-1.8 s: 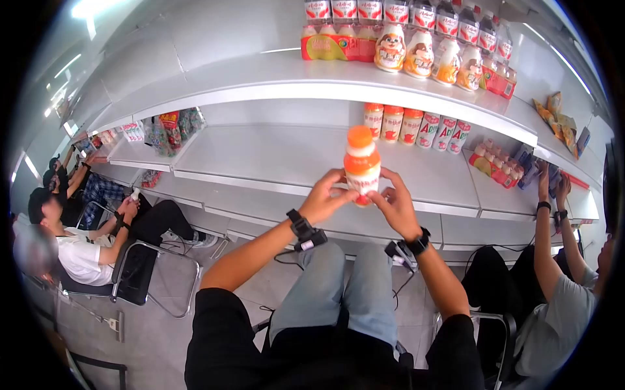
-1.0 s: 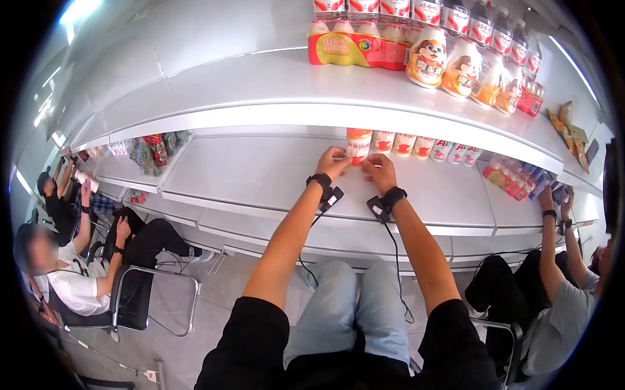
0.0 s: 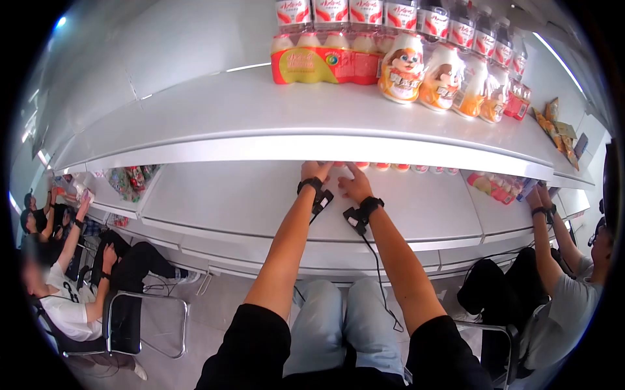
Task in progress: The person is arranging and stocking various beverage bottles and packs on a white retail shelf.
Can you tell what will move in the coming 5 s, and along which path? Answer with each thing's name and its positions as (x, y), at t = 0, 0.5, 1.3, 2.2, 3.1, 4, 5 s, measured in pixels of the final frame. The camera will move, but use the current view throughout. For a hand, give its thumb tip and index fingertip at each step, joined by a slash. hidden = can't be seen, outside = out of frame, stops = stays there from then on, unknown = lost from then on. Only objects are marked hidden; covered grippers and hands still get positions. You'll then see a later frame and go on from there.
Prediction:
four-pack of cartoon monkey bottles: (451, 81) (451, 81) (451, 81) (469, 96) (427, 249) (454, 186) (457, 193)
left hand: (335, 159)/(326, 165) (331, 165)/(326, 166) (424, 85)/(405, 49) (419, 95)/(406, 77) (370, 251)/(366, 215) (411, 190)/(403, 173) (403, 202)/(401, 189)
right hand: (340, 179)/(345, 163) (338, 181)/(343, 166) (556, 126)/(548, 103) (521, 126)/(517, 105) (454, 241)/(463, 212) (465, 194)/(470, 180) (458, 210)/(463, 199)

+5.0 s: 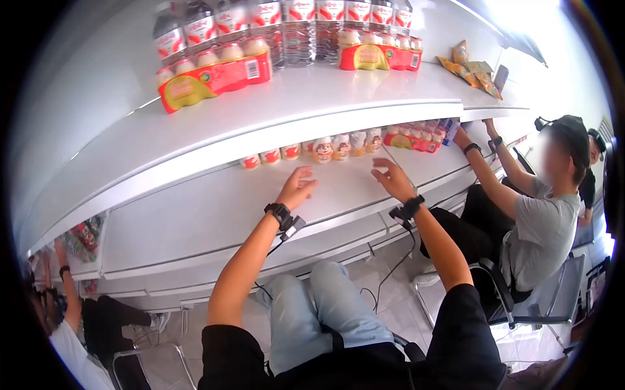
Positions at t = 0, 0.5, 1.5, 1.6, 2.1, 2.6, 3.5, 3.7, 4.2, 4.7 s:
red five-pack of yogurt drinks: (215, 76) (215, 76) (213, 83) (221, 79) (339, 169) (372, 284) (348, 178) (353, 167) (354, 158) (351, 155)
left hand: (316, 183)/(312, 171) (183, 208)/(185, 177) (182, 114)/(181, 85) (190, 133)/(196, 88) (196, 232)/(161, 170) (323, 296)/(328, 271) (314, 193)/(310, 180) (323, 183)/(316, 175) (326, 173)/(319, 172) (378, 205)/(380, 193)
right hand: (374, 172)/(377, 161) (343, 89)/(322, 70) (235, 76)/(246, 67) (210, 95)/(227, 79) (442, 193)/(419, 144) (419, 287)/(412, 260) (379, 178)/(385, 160) (381, 166)/(387, 159) (385, 165)/(387, 154) (441, 142)/(432, 128)

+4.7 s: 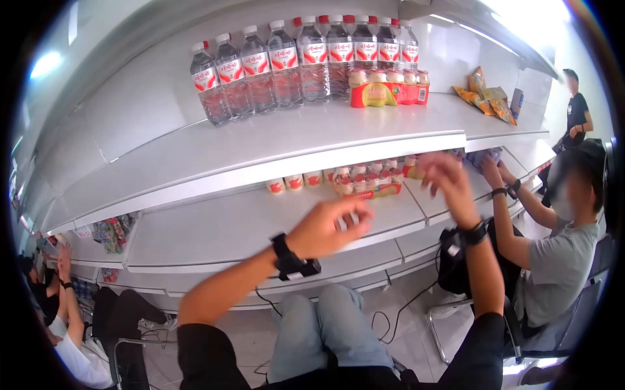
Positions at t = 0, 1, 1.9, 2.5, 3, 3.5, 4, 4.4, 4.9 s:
red five-pack of yogurt drinks: (389, 89) (395, 92) (384, 222) (375, 199) (376, 197) (361, 205) stops
left hand: (365, 227)/(369, 217) (394, 97)/(366, 80) (349, 242)/(344, 215) (353, 208)/(342, 199) (351, 215)/(340, 196) (148, 112)/(155, 96) (191, 88)/(189, 87) (205, 97)/(201, 92) (211, 99)/(202, 90)
right hand: (432, 172)/(425, 159) (431, 94)/(435, 87) (424, 218)/(431, 191) (403, 200)/(409, 183) (407, 200)/(418, 184) (231, 92)/(229, 75) (219, 74)/(226, 70) (213, 86)/(215, 83) (208, 91)/(213, 83)

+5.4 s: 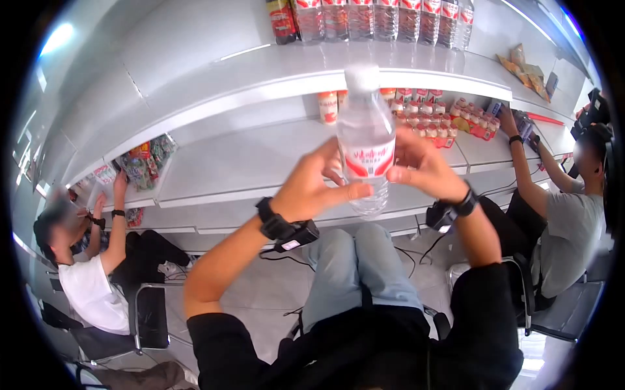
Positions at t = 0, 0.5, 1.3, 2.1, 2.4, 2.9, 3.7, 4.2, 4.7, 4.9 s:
clear water bottle with red label: (366, 141) (372, 124) (379, 119) (382, 108) stops
clear water bottle with red label: (310, 18) (310, 18) (310, 18) (310, 18) (310, 18) (306, 3) (306, 5) (302, 6) (347, 111) (354, 154)
left hand: (369, 191)/(362, 145) (378, 140)/(365, 120) (376, 128)/(365, 120) (373, 142)/(373, 127) outside (309, 10)/(305, 9) (313, 19)/(304, 12) (314, 19)/(305, 17) (339, 151)/(329, 114) (347, 181)/(336, 145)
right hand: (388, 174)/(377, 132) (381, 152)/(386, 133) (376, 140)/(385, 125) (386, 132)/(379, 127) outside (316, 5)/(320, 2) (317, 8)/(311, 11) (313, 6)/(315, 7) (368, 141)/(366, 95) (364, 173)/(368, 140)

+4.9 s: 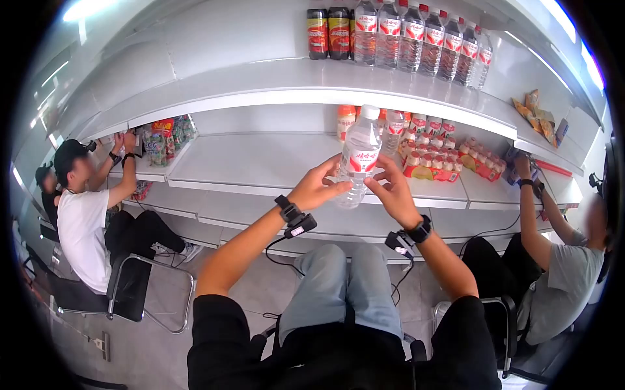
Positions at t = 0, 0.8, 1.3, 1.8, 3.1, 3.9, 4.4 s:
clear water bottle with red label: (358, 158) (375, 132) (376, 131) stops
left hand: (349, 186)/(345, 154) (368, 151)/(359, 137) (369, 148)/(362, 145) (366, 161)/(362, 155) (365, 41)/(358, 35) (378, 41)/(363, 32) (372, 43)/(355, 34)
right hand: (366, 182)/(374, 154) (372, 159)/(381, 153) (374, 160)/(380, 147) (372, 165)/(371, 158) (378, 39)/(376, 36) (373, 38)/(374, 36) (370, 40)/(372, 37)

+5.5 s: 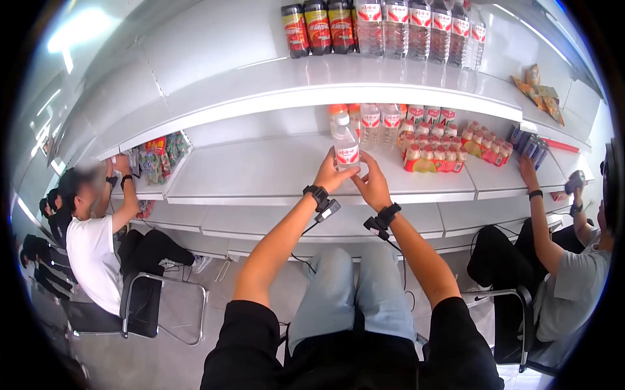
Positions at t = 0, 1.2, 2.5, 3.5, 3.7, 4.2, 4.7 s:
clear water bottle with red label: (346, 146) (350, 129) (352, 123) stops
clear water bottle with red label: (370, 21) (370, 21) (370, 21) (370, 36) (371, 28) (381, 36) (382, 165)
left hand: (358, 169)/(347, 146) (348, 144)/(339, 138) outside (379, 30)/(374, 22) (377, 28)/(370, 21) (397, 53)/(381, 18) (384, 184)/(380, 152)
right hand: (354, 175)/(363, 152) (353, 158)/(358, 146) (402, 3)/(395, 3) (379, 23)/(374, 24) (378, 26)/(374, 24) (408, 44)/(405, 25) (388, 185)/(392, 164)

